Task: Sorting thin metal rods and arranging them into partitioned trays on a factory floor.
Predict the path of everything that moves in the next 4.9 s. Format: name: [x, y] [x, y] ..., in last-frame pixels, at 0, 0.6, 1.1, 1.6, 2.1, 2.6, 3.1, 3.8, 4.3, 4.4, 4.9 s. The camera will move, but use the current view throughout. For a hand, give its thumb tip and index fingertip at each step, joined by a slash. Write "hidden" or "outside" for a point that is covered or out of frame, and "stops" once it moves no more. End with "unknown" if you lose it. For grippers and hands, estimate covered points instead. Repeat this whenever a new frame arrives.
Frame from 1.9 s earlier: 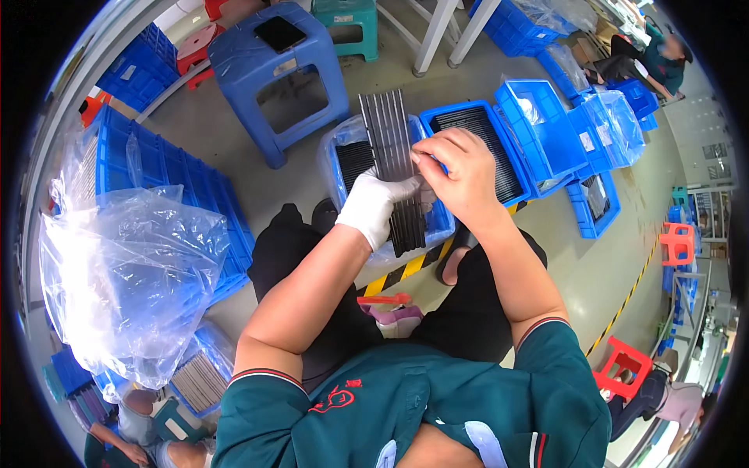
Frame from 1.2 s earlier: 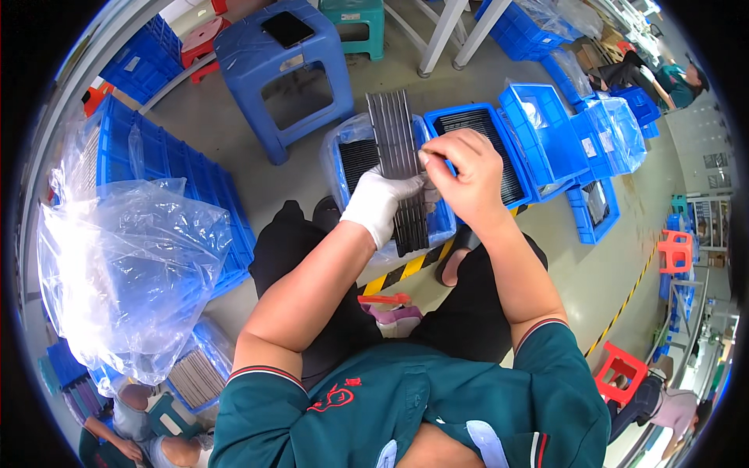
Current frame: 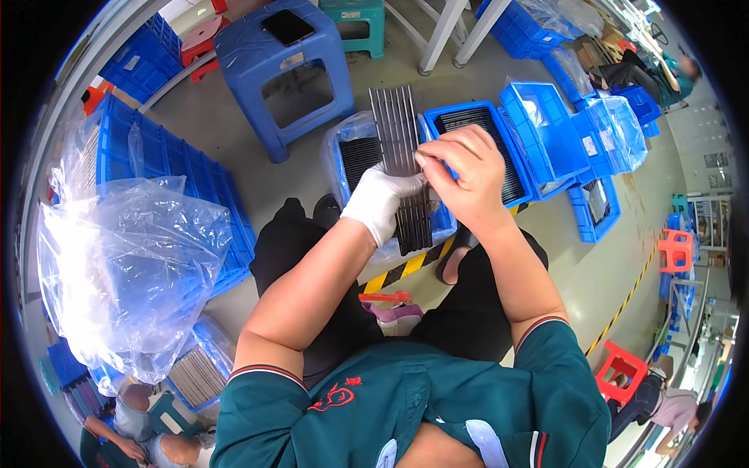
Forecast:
left hand: [425, 173]/[425, 160] [424, 178]/[422, 167] [426, 178]/[424, 164] [423, 176]/[425, 163] [426, 178]/[428, 166] [426, 177]/[427, 161] [427, 180]/[426, 169] [430, 179]/[425, 168] [427, 175]/[429, 171] [432, 182]/[432, 177] [431, 179]/[430, 164]
right hand: [427, 157]/[431, 153] [415, 163]/[417, 161] [418, 165]/[422, 161] [421, 158]/[423, 151] [415, 163]/[418, 158] [417, 159]/[423, 153] [413, 165]/[415, 161] stops

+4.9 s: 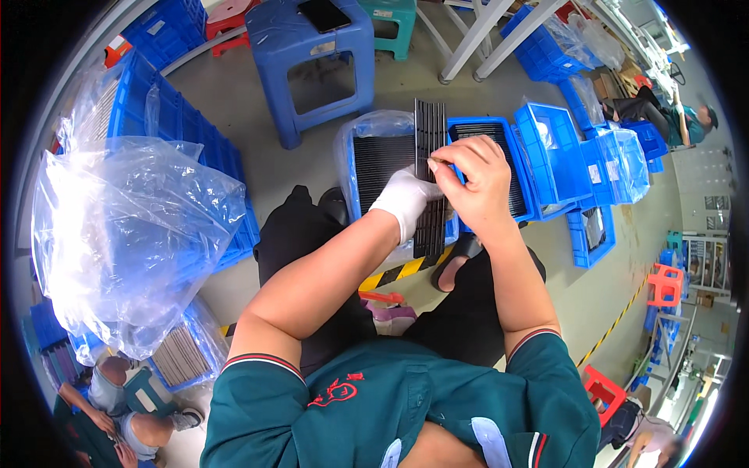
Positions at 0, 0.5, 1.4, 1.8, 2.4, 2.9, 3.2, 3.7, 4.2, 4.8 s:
bundle of thin black rods: [431, 179] [432, 177] [408, 157] [405, 157] [406, 157] [404, 155] stops
small needle-like metal tool: [428, 161] [427, 161] [446, 164] [441, 163] [431, 166] [431, 164] [425, 166] [424, 165] [423, 167] [417, 174]
left hand: [448, 184]/[448, 169] [452, 184]/[452, 175] [409, 132]/[425, 137] [412, 138]/[426, 138] stops
right hand: [438, 163]/[440, 159] [440, 164]/[443, 158] [457, 169]/[460, 164] [451, 169]/[456, 165] [440, 171]/[444, 167] [440, 170]/[447, 167] [436, 172]/[439, 168] [436, 170]/[439, 167] [433, 172]/[438, 168] [430, 179]/[433, 173]

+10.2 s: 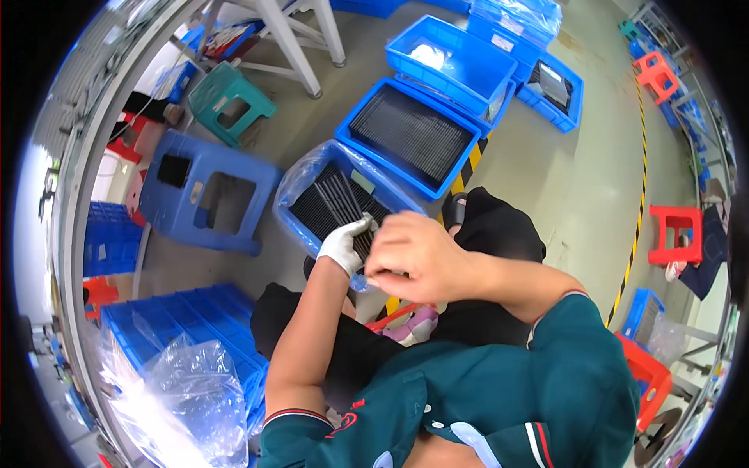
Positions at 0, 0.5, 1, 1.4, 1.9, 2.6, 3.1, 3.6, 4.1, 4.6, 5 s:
bundle of thin black rods: [352, 221] [418, 173] [451, 165] [449, 153] [451, 154] hidden hidden hidden hidden hidden hidden
bundle of thin black rods: hidden hidden hidden hidden hidden hidden hidden hidden [337, 222] [353, 231] [364, 239]
small needle-like metal tool: hidden [478, 248] [508, 214] [507, 205] [507, 213] [512, 223] [490, 237] [477, 235] [470, 229] [471, 233] [475, 236]
left hand: [367, 222]/[370, 219] [432, 176]/[429, 178] [451, 174]/[445, 173] [447, 146]/[445, 145] [448, 153]/[446, 147] [463, 160]/[455, 148] [369, 234]/[358, 219] [341, 226]/[336, 211] [340, 214]/[338, 215] [355, 236]/[364, 231] [368, 242]/[373, 238]
right hand: [377, 275]/[380, 272] [487, 255]/[490, 240] [519, 223]/[515, 208] [522, 213]/[519, 200] [520, 221]/[515, 207] [518, 227]/[518, 216] [496, 240]/[498, 231] [479, 240]/[483, 229] [468, 234]/[477, 223] [477, 237]/[480, 225] [483, 242]/[479, 228]

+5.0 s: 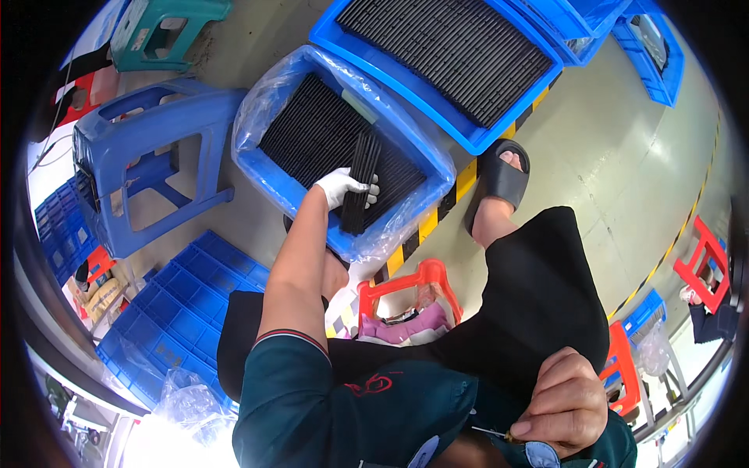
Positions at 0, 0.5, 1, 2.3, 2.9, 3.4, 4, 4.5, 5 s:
bundle of thin black rods: [360, 183] [353, 190] [359, 186] [255, 352] [201, 413] [181, 342] [282, 384] [308, 392] [311, 399]
small needle-like metal tool: [501, 434] [500, 442] [504, 436] [288, 348] [235, 389] [231, 324] [149, 320] [192, 323] [196, 328]
left hand: [366, 189]/[373, 179] [369, 195]/[373, 183] [368, 191]/[374, 183] [211, 343]/[202, 330] [200, 467]/[169, 442] [165, 377]/[140, 349] [289, 409]/[294, 361] [317, 417]/[334, 373] [319, 426]/[340, 377]
right hand: [501, 456]/[513, 431] [505, 458]/[513, 431] [509, 453]/[516, 432] [321, 364]/[313, 345] [266, 407]/[256, 395] [259, 352]/[252, 316] [155, 339]/[140, 302] [196, 331]/[189, 311] [200, 335]/[191, 318]

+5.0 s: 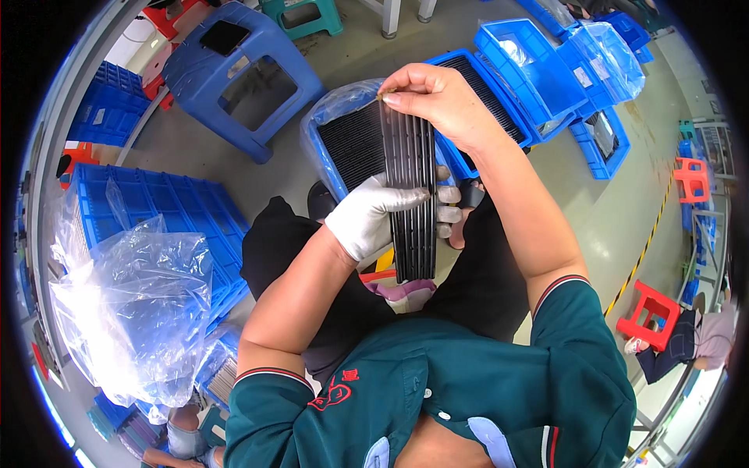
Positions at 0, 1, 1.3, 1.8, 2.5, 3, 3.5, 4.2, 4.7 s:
bundle of thin black rods: [411, 190] [410, 190] [408, 186] [407, 182] [405, 184] [396, 178] [396, 176] [364, 160] [362, 158]
small needle-like metal tool: [374, 101] [369, 102] [376, 90] [385, 89] [378, 86] [383, 81] [386, 75] [377, 122] [366, 134]
left hand: [427, 191]/[443, 170] [425, 193]/[445, 170] [424, 191]/[440, 169] [422, 188]/[434, 164] [424, 191]/[434, 165] [417, 180]/[426, 156] [418, 182]/[424, 154] [386, 152]/[386, 131] [383, 151]/[383, 137]
right hand: [387, 98]/[380, 93] [379, 100]/[373, 94] [387, 92]/[381, 85] [393, 90]/[391, 84] [385, 89]/[386, 82] [392, 81]/[388, 74] [395, 81]/[396, 73] [390, 122]/[386, 115] [382, 135]/[381, 128]

